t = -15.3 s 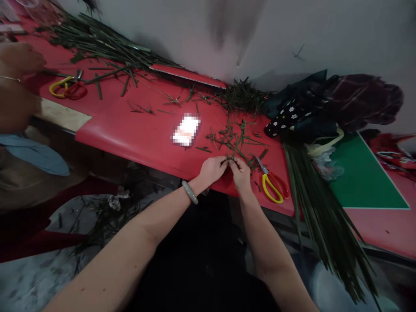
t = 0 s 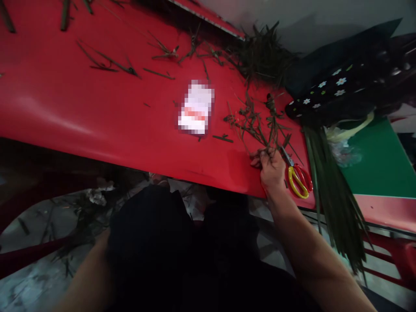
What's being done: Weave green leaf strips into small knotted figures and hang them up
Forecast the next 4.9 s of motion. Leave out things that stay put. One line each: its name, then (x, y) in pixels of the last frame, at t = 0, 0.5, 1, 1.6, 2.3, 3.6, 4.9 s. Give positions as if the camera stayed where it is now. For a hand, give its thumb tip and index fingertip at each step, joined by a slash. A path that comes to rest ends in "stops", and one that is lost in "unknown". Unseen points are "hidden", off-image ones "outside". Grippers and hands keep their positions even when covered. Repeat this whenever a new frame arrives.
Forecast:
woven green leaf strip figure: (272, 133) (269, 132) (269, 130) (278, 129) (283, 146) (268, 157) (266, 159)
right hand: (262, 151)/(259, 153) (262, 151)/(257, 153) (261, 148)/(254, 148) (264, 152)/(259, 153) (277, 167)/(269, 167) (271, 168)/(266, 161) (271, 169)/(266, 163)

